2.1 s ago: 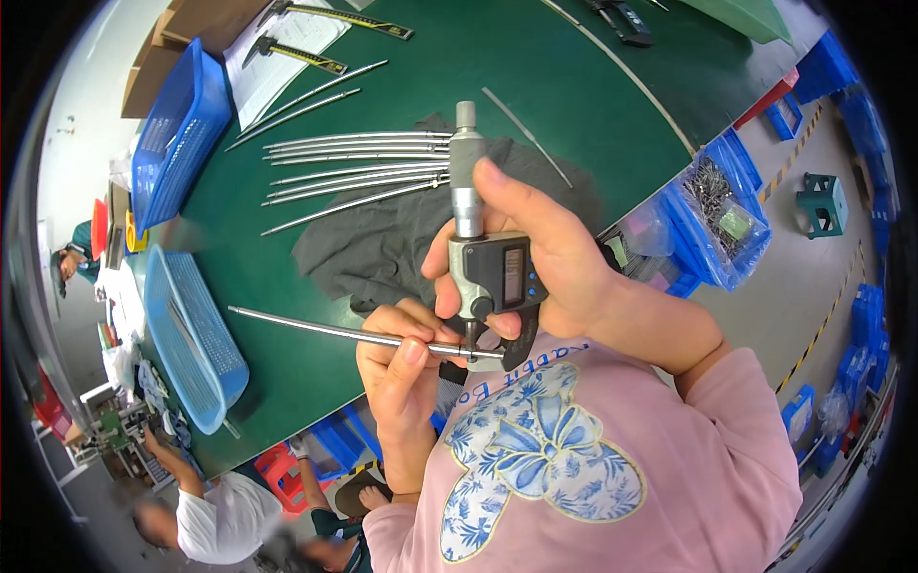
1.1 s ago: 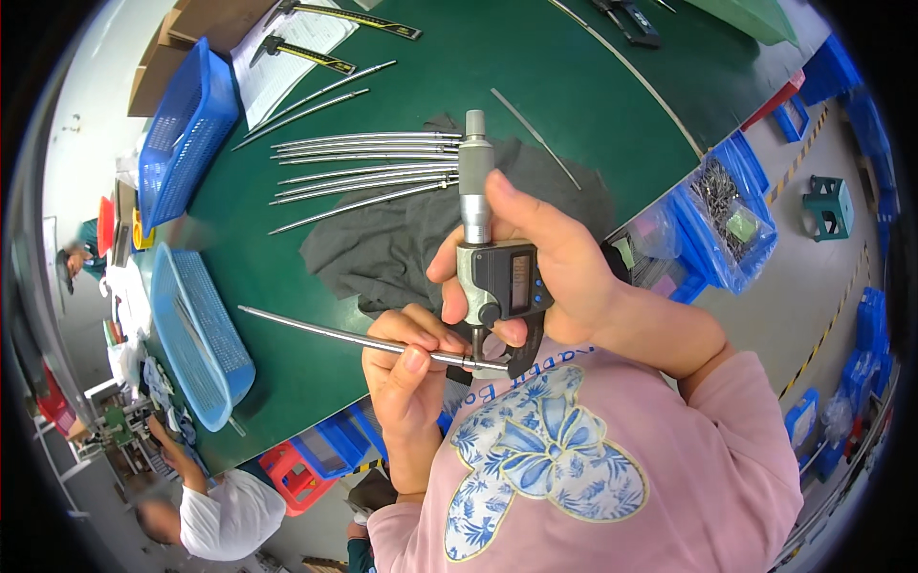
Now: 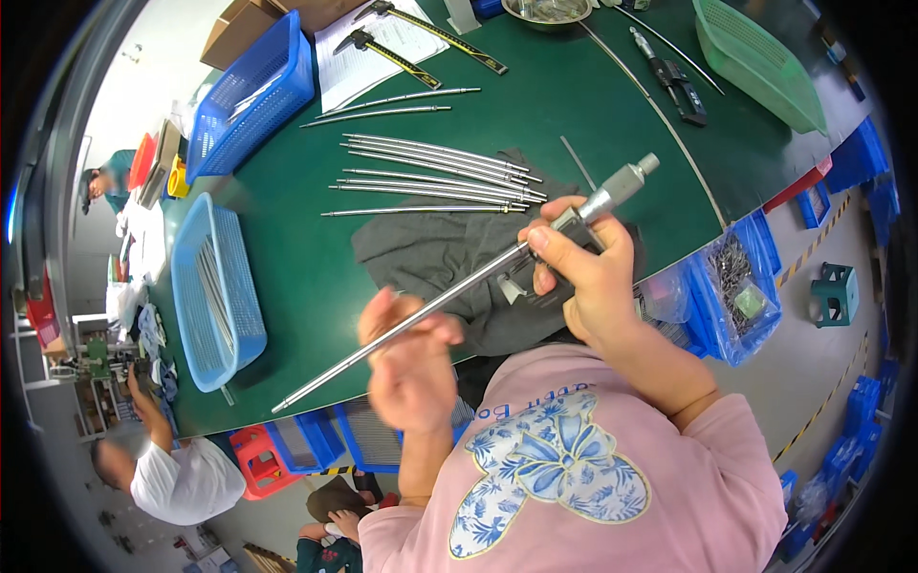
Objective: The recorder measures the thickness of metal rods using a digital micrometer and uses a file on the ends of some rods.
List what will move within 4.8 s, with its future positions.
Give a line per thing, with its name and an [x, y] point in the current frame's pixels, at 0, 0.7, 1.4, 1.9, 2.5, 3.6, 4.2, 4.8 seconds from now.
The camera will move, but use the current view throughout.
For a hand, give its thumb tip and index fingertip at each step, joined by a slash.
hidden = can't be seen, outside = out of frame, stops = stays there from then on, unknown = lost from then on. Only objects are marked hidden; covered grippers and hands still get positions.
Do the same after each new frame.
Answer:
digital micrometer: [569, 232] [577, 270] [564, 277] [564, 282] [556, 287] [556, 284] [681, 234] [696, 246]
shiny metal rod: [402, 328] [420, 339] [415, 339] [416, 337] [420, 340] [422, 336] [213, 136] hidden
left hand: [375, 363]/[385, 286] [472, 351]/[494, 340] [476, 355]/[495, 343] [476, 356]/[495, 343] [470, 360]/[487, 346] [468, 361]/[485, 346] [233, 140]/[239, 131] [269, 77]/[265, 91]
right hand: [532, 238]/[541, 217] [600, 185]/[538, 255] [580, 195]/[520, 267] [581, 199]/[518, 275] [574, 197]/[508, 285] [572, 197]/[510, 279] [714, 191]/[669, 201] [731, 213]/[687, 212]

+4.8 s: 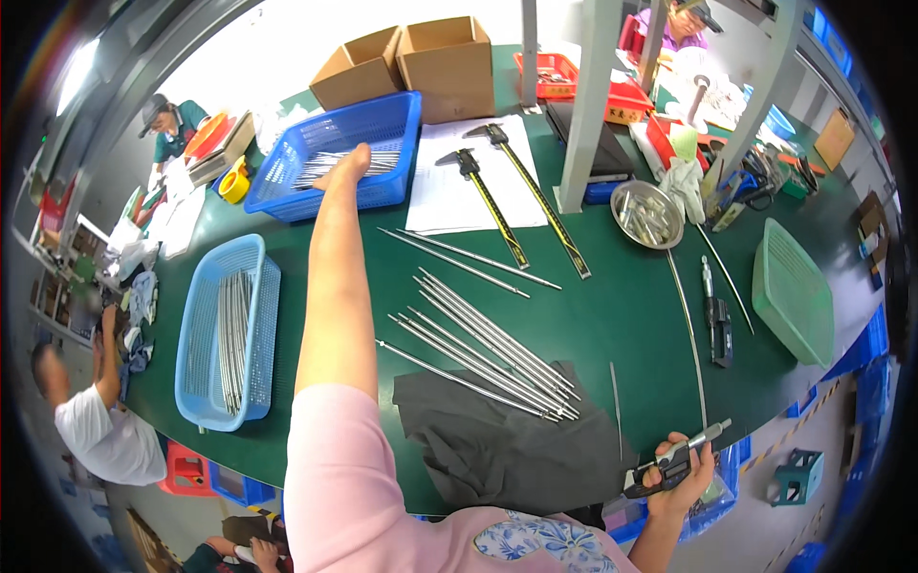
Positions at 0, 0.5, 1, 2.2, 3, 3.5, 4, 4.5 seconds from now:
digital micrometer: [674, 463] [675, 452] [673, 443] [605, 484] [587, 491] [589, 494] [587, 497] [576, 503]
shiny metal rod: [458, 264] [457, 260] [301, 220] [452, 503] [470, 498] stops
left hand: [358, 144]/[347, 153] [483, 274]/[480, 269] [345, 226]/[335, 222] [421, 470]/[446, 464] [447, 471]/[468, 469] [448, 471]/[470, 469] [448, 472]/[470, 470] [441, 471]/[461, 470]
right hand: [714, 441]/[678, 435] [710, 431]/[677, 423] [704, 420]/[674, 412] [652, 434]/[580, 465] [627, 438]/[557, 477] [633, 440]/[559, 479] [632, 442]/[558, 483] [618, 452]/[544, 487]

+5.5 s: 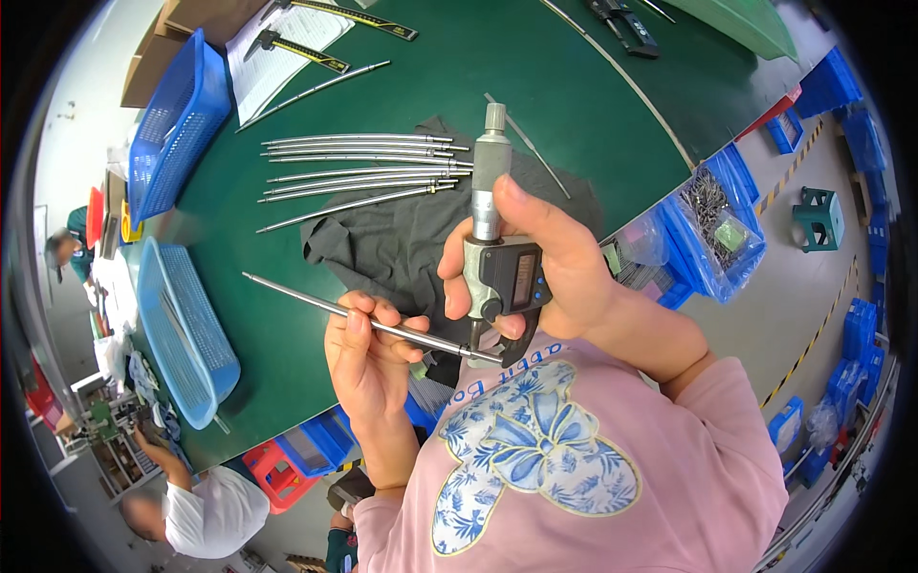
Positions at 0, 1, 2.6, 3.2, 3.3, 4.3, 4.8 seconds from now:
digital micrometer: [499, 268] [518, 197] [512, 261] [512, 264] [512, 264] [498, 278] [504, 248]
shiny metal rod: [372, 322] [340, 314] [356, 339] [357, 340] [357, 340] [358, 348] [334, 330]
left hand: [344, 315]/[364, 303] [267, 359]/[320, 280] [411, 350]/[411, 331] [416, 349]/[412, 330] [416, 349]/[412, 330] [403, 362]/[401, 342] [379, 340]/[380, 320]
right hand: [509, 173]/[446, 269] [478, 209]/[482, 187] [522, 162]/[455, 258] [528, 158]/[455, 260] [527, 158]/[455, 261] [507, 175]/[446, 276] [531, 155]/[453, 246]

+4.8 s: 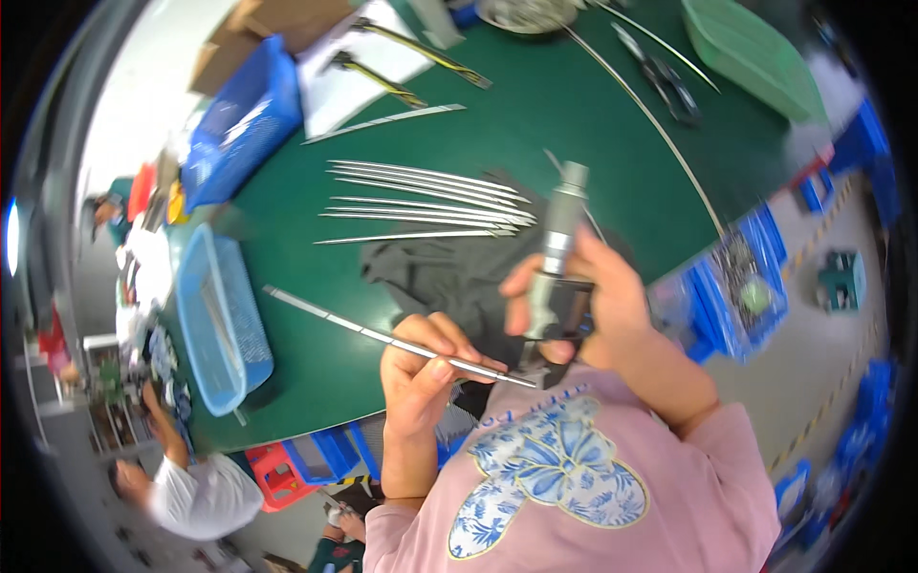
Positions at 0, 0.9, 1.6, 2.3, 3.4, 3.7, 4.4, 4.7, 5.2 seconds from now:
digital micrometer: [558, 294] [681, 251] [681, 254] [587, 288] [580, 304] [580, 306] [569, 314] stops
shiny metal rod: [397, 342] [251, 126] hidden hidden hidden hidden hidden hidden hidden
shiny metal rod: [383, 119] [383, 119] [376, 123] [418, 327] [441, 342] [444, 343] stops
left hand: [439, 358]/[440, 340] [240, 113]/[251, 132] [362, 134]/[360, 130] [415, 318]/[405, 285] [424, 339]/[413, 307] [423, 342]/[411, 306] [427, 344]/[405, 307] [430, 342]/[407, 309] [449, 355]/[422, 300]
right hand: [589, 217]/[516, 286] [711, 215]/[668, 215] [709, 218]/[667, 214] [620, 213]/[544, 262] [604, 226]/[534, 289] [609, 223]/[538, 293] [598, 232]/[522, 304] stops

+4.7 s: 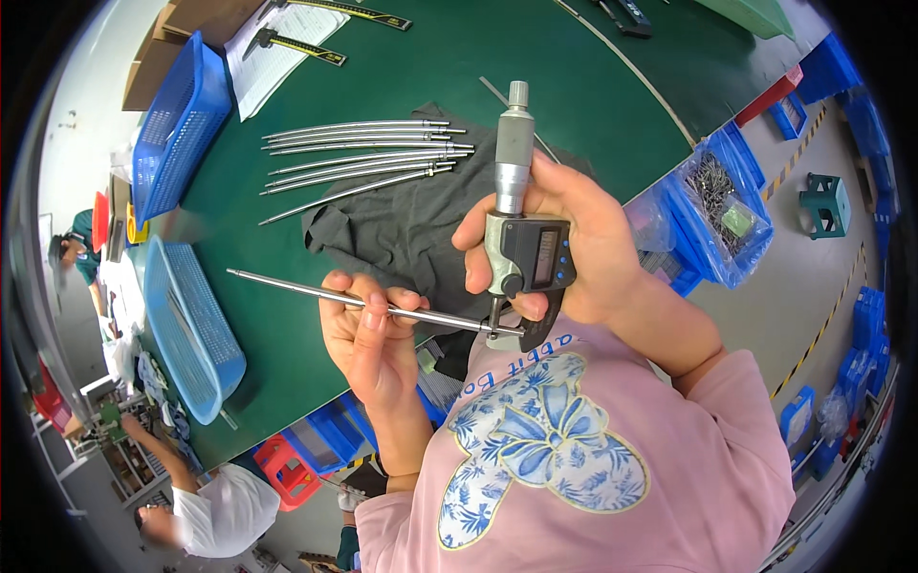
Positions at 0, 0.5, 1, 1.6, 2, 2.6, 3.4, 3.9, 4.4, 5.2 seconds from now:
digital micrometer: [522, 245] [523, 245] [527, 244] [521, 246] [527, 246] [527, 243] [524, 238] [554, 160] [551, 191] [536, 231]
shiny metal rod: [376, 305] [373, 307] [374, 309] [373, 312] [374, 311] [377, 310] [352, 316] [424, 335] [362, 275] [366, 309]
left hand: [372, 306]/[343, 273] [395, 317]/[360, 261] stops
right hand: [539, 146]/[470, 237] [538, 141]/[465, 240] [545, 145]/[470, 235] [532, 150]/[468, 243] [547, 150]/[469, 236] [544, 149]/[473, 238] [547, 148]/[467, 231] [511, 189]/[493, 143] [497, 217]/[506, 191] [557, 138]/[487, 219]

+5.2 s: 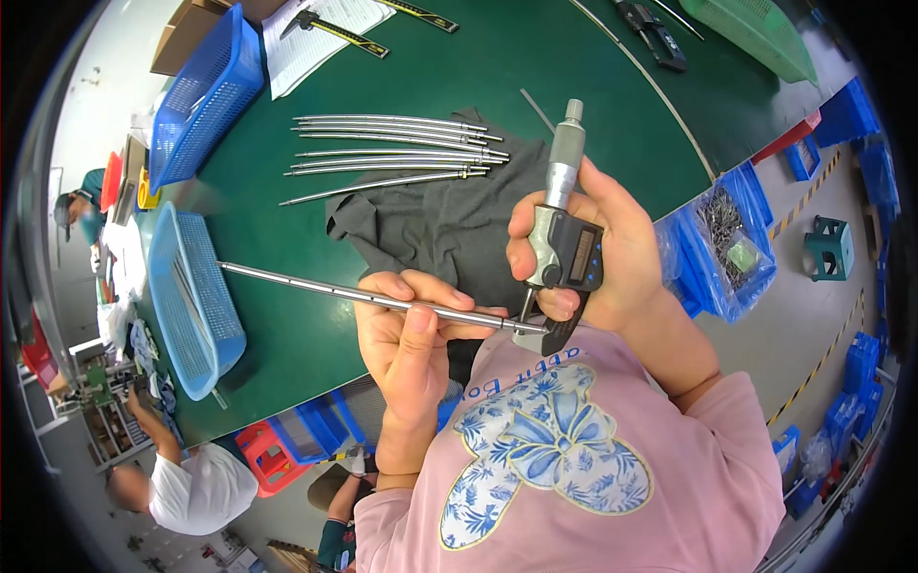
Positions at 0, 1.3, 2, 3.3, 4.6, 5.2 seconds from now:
digital micrometer: [564, 242] [552, 239] [553, 244] [548, 249] [543, 257] [588, 208]
shiny metal rod: [383, 301] [372, 300] [375, 303] [379, 307] [384, 316] [279, 209]
left hand: [419, 306]/[406, 285] [430, 308]/[405, 285] [427, 311]/[411, 284] [422, 318]/[398, 291] [413, 328]/[397, 297] [302, 204]/[286, 179]
right hand: [592, 157]/[520, 224] [579, 149]/[505, 223] [578, 157]/[501, 230] [571, 163]/[495, 236] [567, 165]/[492, 250] [618, 144]/[550, 182]

